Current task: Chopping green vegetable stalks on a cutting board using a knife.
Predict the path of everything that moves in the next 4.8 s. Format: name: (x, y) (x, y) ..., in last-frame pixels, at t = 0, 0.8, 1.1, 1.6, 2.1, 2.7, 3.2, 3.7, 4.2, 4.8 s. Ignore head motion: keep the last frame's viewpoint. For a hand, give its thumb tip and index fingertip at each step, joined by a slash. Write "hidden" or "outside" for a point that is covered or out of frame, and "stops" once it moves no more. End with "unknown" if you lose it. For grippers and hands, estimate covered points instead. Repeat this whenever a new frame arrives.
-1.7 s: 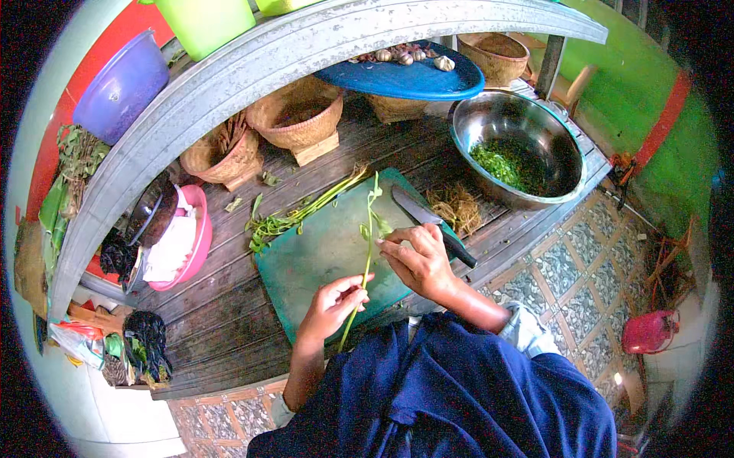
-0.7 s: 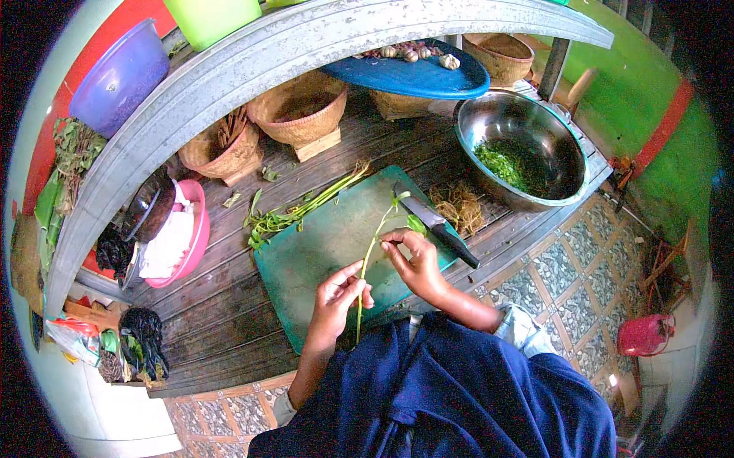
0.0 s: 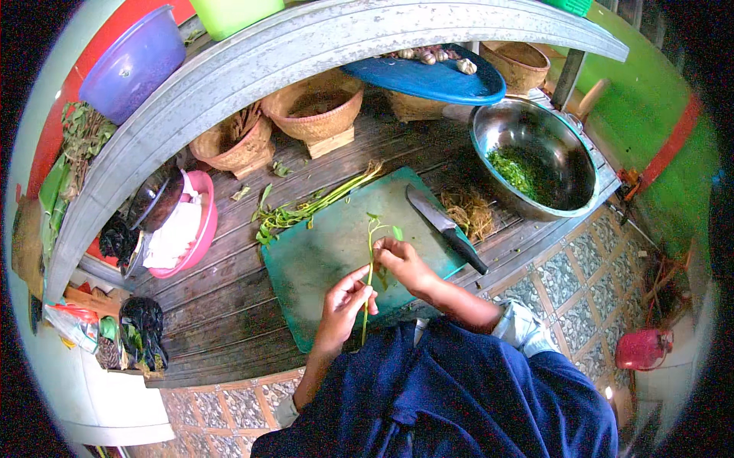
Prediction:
long green vegetable stalk: (369, 281) (321, 280) (325, 284) (334, 282) (290, 279) (342, 272) (340, 267) (344, 297) stops
black-handled kitchen knife: (447, 229) (447, 229) (447, 229) (447, 229) (447, 229) (439, 222) (427, 251) (425, 286) (418, 277) (426, 288)
leafy green sprig: (378, 226) (335, 222) (340, 219) (351, 213) (352, 222) (357, 218) stops
left hand: (369, 288)/(370, 266) (318, 286)/(316, 270) (324, 284)/(323, 267) (334, 284)/(333, 267) (261, 279)/(252, 263) (305, 296)/(282, 287) (387, 264)/(386, 257) (391, 274)/(393, 268) stops
right hand: (373, 251)/(371, 254) (359, 228)/(354, 224) (354, 221)/(345, 214) (344, 238)/(339, 229) (354, 214)/(346, 206) (443, 245)/(441, 224) (449, 278)/(443, 253) (446, 311)/(440, 285) (439, 303)/(431, 280) (449, 316)/(442, 294)

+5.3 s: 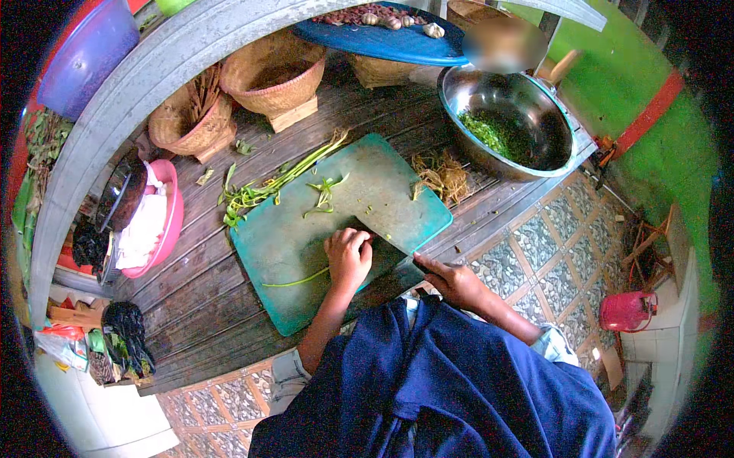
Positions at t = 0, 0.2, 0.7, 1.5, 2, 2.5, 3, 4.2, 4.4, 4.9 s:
black-handled kitchen knife: (404, 253) (401, 255) (399, 254) (394, 252) (397, 257) (399, 257) (386, 254) (396, 257) (394, 267) (390, 264)
left hand: (367, 242)/(366, 238) (366, 243)/(365, 238) (366, 244)/(363, 238) (366, 244)/(361, 239) (366, 243)/(360, 241) (366, 247)/(361, 240) (364, 246)/(358, 242) (360, 249)/(355, 247) stops
right hand: (427, 279)/(418, 257) (428, 284)/(418, 261) (424, 280)/(414, 260) (415, 278)/(405, 255) (421, 283)/(410, 260) (422, 280)/(412, 257) (407, 277)/(397, 253) (417, 279)/(415, 260) (417, 285)/(426, 275) (410, 283)/(422, 273)

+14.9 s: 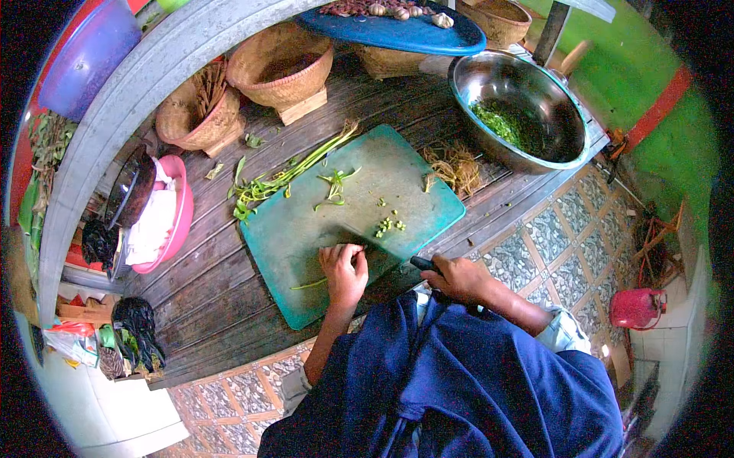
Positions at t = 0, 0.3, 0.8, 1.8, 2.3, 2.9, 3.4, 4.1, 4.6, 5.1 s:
black-handled kitchen knife: (403, 256) (392, 261) (417, 244) (405, 251) (386, 248) (400, 258) (400, 256) (398, 259) (389, 258) (407, 249)
right hand: (424, 275)/(438, 269) (414, 281)/(424, 264) (434, 269)/(449, 264) (426, 274)/(438, 259) (405, 270)/(419, 258) (419, 277)/(433, 267) (420, 276)/(432, 263) (418, 277)/(431, 265) (409, 276)/(422, 265) (426, 272)/(437, 259)

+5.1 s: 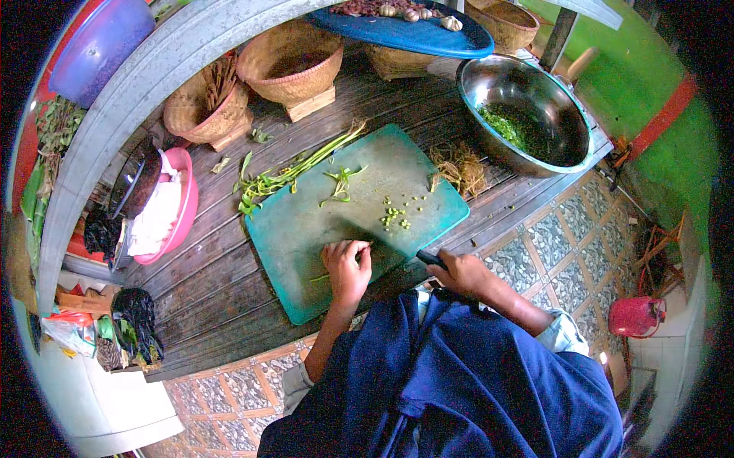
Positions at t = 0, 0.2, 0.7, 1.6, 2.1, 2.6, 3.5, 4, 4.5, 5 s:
long green vegetable stalk: (337, 270) (338, 271) (337, 271) (338, 270) (337, 269) (338, 268) (347, 259) stops
black-handled kitchen knife: (409, 248) (405, 262) (391, 255) (404, 251) (448, 222) (465, 211) (412, 252) (398, 248) (408, 257) (406, 256)
right hand: (427, 271)/(438, 259) (426, 281)/(437, 267) (412, 273)/(427, 266) (424, 271)/(435, 262) (461, 247)/(474, 248) (474, 234)/(485, 235) (433, 273)/(444, 258) (418, 268)/(430, 258) (431, 275)/(442, 263) (423, 277)/(434, 260)

